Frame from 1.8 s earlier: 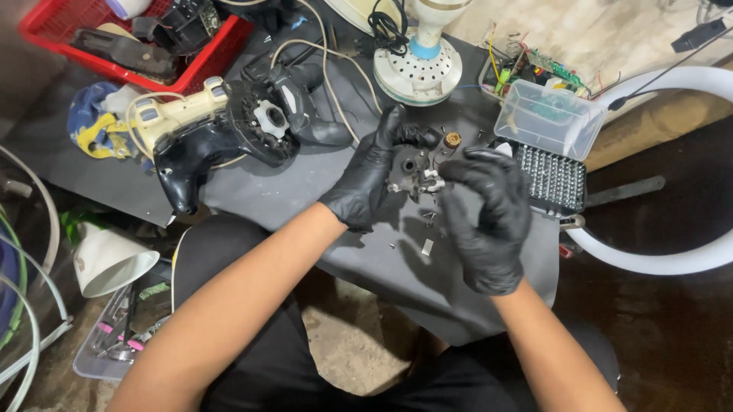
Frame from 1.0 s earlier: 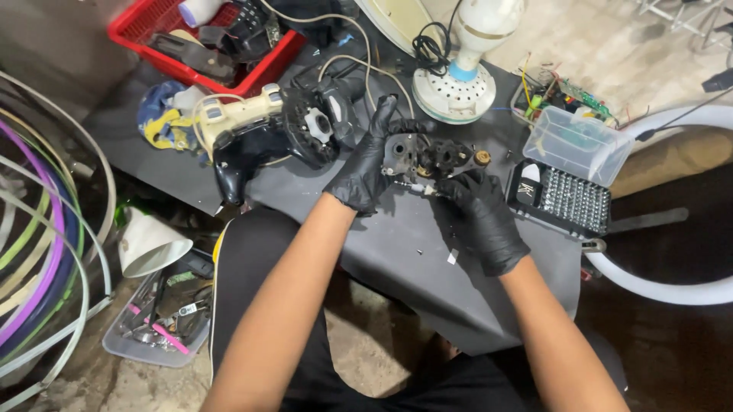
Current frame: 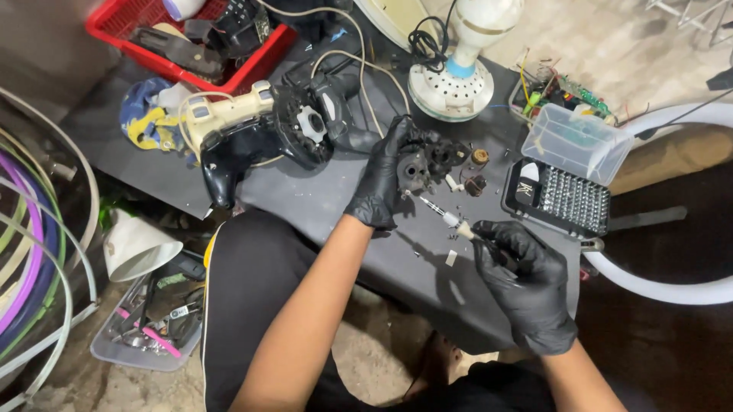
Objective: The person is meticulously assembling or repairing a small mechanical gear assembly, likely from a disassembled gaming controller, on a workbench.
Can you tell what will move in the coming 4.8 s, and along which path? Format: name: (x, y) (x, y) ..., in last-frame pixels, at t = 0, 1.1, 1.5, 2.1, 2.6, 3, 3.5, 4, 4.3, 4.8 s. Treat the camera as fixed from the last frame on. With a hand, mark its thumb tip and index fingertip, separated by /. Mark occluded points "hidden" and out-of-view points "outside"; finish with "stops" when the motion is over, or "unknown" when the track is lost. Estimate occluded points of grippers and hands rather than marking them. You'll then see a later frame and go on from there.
black and silver precision screwdriver: (460, 225) (449, 228) (444, 231) (440, 229) stops
left hand: (402, 115)/(415, 132) (401, 123)/(411, 133) (404, 137)/(420, 132) (393, 137)/(402, 126) (395, 140)/(398, 128) (387, 137)/(393, 124) (396, 136)/(406, 126) (398, 137)/(402, 125) (403, 137)/(412, 126) (404, 139)/(412, 129)
right hand: (475, 238)/(480, 225) (457, 237)/(455, 235) (459, 255)/(456, 233) (450, 252)/(450, 232) (452, 246)/(458, 230) (452, 244)/(454, 228) (457, 244)/(452, 231) (456, 247)/(445, 230) stops

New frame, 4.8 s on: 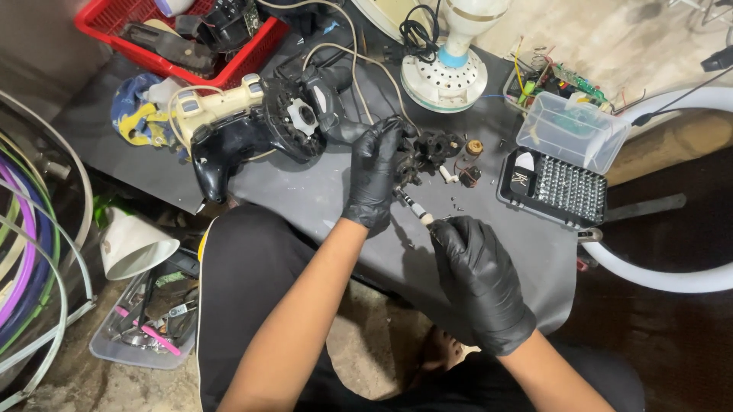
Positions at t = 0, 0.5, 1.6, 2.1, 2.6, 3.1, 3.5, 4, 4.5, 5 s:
left hand: (395, 128)/(403, 118) (405, 123)/(413, 125) (403, 126)/(413, 138) (395, 122)/(407, 136) (403, 126)/(412, 137) (402, 130)/(416, 138) (388, 122)/(399, 135) (387, 123)/(401, 137) (398, 128)/(410, 148) (393, 127)/(407, 153)
right hand: (449, 237)/(438, 224) (431, 243)/(436, 220) (427, 239)/(440, 242) (429, 241)/(434, 234) (443, 242)/(440, 222) (440, 223)/(440, 222) (437, 239)/(433, 220) (426, 237)/(427, 219) (425, 238)/(430, 225) (428, 243)/(427, 215)

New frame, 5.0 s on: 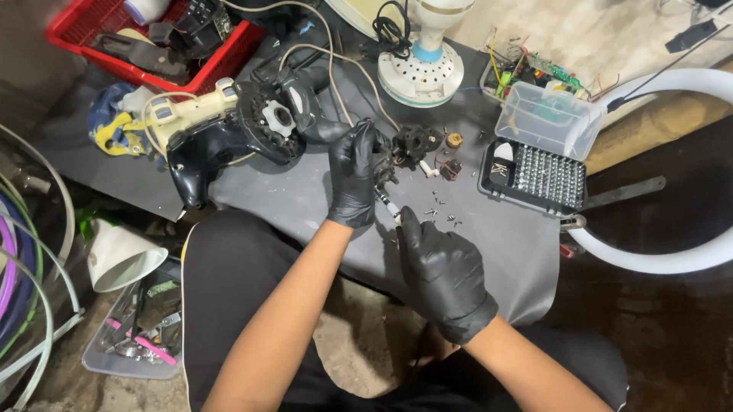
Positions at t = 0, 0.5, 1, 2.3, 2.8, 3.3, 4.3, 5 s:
black and silver precision screwdriver: (400, 219) (402, 218) (415, 201) (392, 195) stops
black round gear housing cover: (381, 166) (378, 161) (363, 145) (387, 157) (398, 166) (403, 156) (432, 139) (415, 144)
gear housing base with cream wheel: hidden hidden hidden hidden hidden hidden (402, 139) (364, 138)
left hand: (364, 123)/(380, 149) (360, 118)/(374, 144) (339, 109)/(353, 121) (361, 118)/(382, 121) (405, 131)/(399, 133) (384, 129)/(390, 125) (407, 133)/(403, 110) (382, 141)/(371, 111)
right hand: (404, 237)/(401, 209) (400, 231)/(402, 223) (418, 217)/(421, 206) (398, 169)/(403, 154) (415, 160)/(425, 153) (380, 170)/(407, 129) (420, 152)/(435, 132) (400, 160)/(409, 148)

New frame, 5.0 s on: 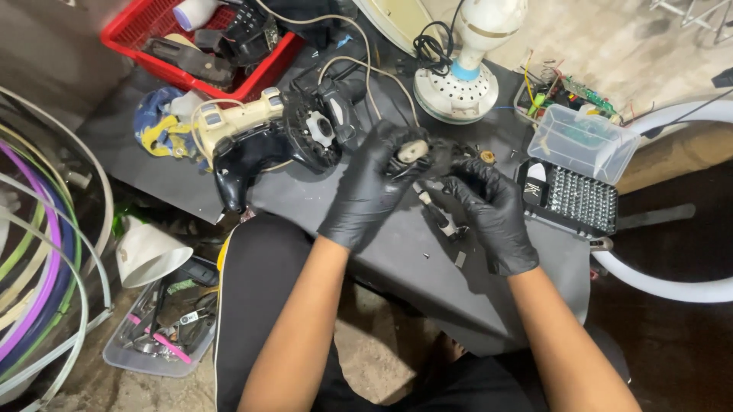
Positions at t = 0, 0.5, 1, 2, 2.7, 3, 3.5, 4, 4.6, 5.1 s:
black round gear housing cover: (458, 162) (469, 170) (457, 172) (435, 152) (426, 157) (428, 151) (422, 149) (425, 152) stops
gear housing base with cream wheel: (410, 154) (376, 165) (387, 168) (372, 167) stops
thin beige plastic shaft: hidden hidden hidden hidden (475, 171) (503, 160) (507, 155) (454, 186) (461, 188) (461, 188)
left hand: (433, 159)/(424, 130) (395, 167)/(388, 147) (400, 158)/(405, 137) (426, 165)/(423, 118) (414, 151)/(427, 135) (424, 147)/(429, 129) (412, 131)/(422, 126) (427, 139)/(436, 122) (422, 129)/(430, 134) (416, 122)/(425, 133)
right hand: (443, 177)/(451, 166) (452, 161)/(465, 148) (439, 177)/(451, 162) (485, 154)/(484, 139) (467, 165)/(466, 154) (497, 154)/(506, 142) (500, 143)/(508, 138) (453, 190)/(443, 169) (492, 165)/(485, 134) (485, 163)/(489, 142)

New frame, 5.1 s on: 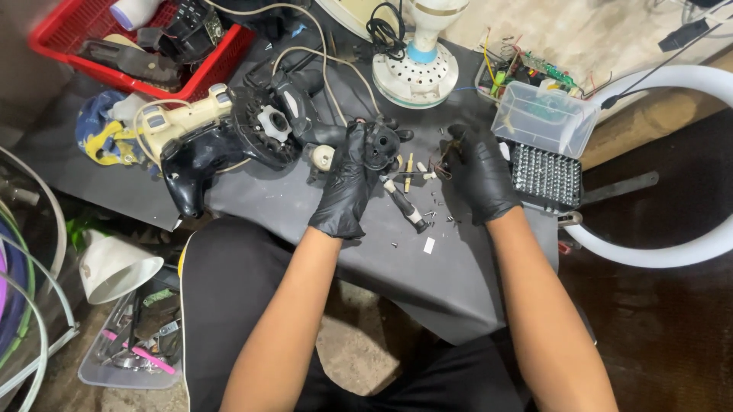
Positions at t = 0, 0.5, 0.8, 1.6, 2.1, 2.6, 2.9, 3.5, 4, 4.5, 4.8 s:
black round gear housing cover: (381, 145) (397, 158) (387, 168) hidden hidden hidden hidden hidden hidden hidden hidden
small amber gear: (449, 143) (441, 140) (437, 144) (416, 158) (394, 152) (398, 144) (402, 137) (414, 143) (419, 151) (419, 155) (424, 149)
thin beige plastic shaft: (409, 172) (409, 172) (409, 172) (409, 172) (409, 172) (406, 173) (411, 156) (410, 158) (415, 151) (413, 155) (418, 156)
left hand: (366, 110)/(380, 120) (408, 158)/(400, 126) (392, 178)/(398, 145) (414, 184)/(414, 147) (401, 166)/(402, 137) (405, 156)/(398, 127) (404, 143)/(405, 120) (411, 146)/(414, 123) (422, 160)/(420, 137) (421, 167)/(423, 143) (412, 167)/(421, 137)
right hand: (449, 147)/(452, 125) (433, 147)/(442, 121) (425, 156)/(434, 123) (416, 159)/(427, 126) (417, 181)/(420, 157) (419, 171)/(414, 157) (422, 172)/(424, 160) (426, 172)/(420, 167) (430, 165)/(423, 160) (426, 162)/(436, 159) (423, 161)/(435, 147)

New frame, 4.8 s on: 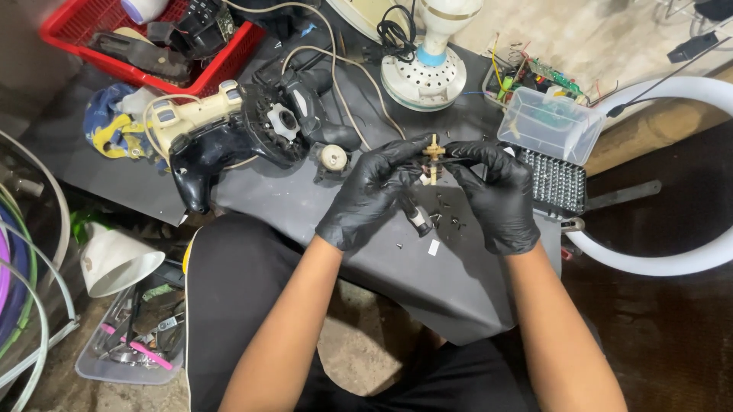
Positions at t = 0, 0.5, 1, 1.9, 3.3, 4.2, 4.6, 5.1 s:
black round gear housing cover: hidden hidden hidden (377, 172) (418, 156) (419, 159) (377, 129) (337, 120)
small amber gear: (434, 151) (427, 154) (420, 156) (430, 153) (462, 138) (446, 145) (478, 126) hidden
thin beige plastic shaft: (434, 158) (428, 163) (420, 156) (448, 150) (475, 139) (459, 143) (492, 124) (462, 148)
left hand: (422, 169)/(432, 139) (416, 155)/(423, 145) (404, 152)/(409, 156) (385, 181)/(390, 139) (419, 172)/(419, 126) (419, 164)/(421, 129) (372, 139)/(357, 104) (339, 123)/(330, 94)
right hand: (432, 164)/(444, 150) (443, 160)/(450, 142) (423, 178)/(429, 145) (424, 172)/(437, 149) (462, 149)/(470, 133) (431, 161)/(454, 137) (470, 133)/(487, 131) (451, 168)/(459, 145)

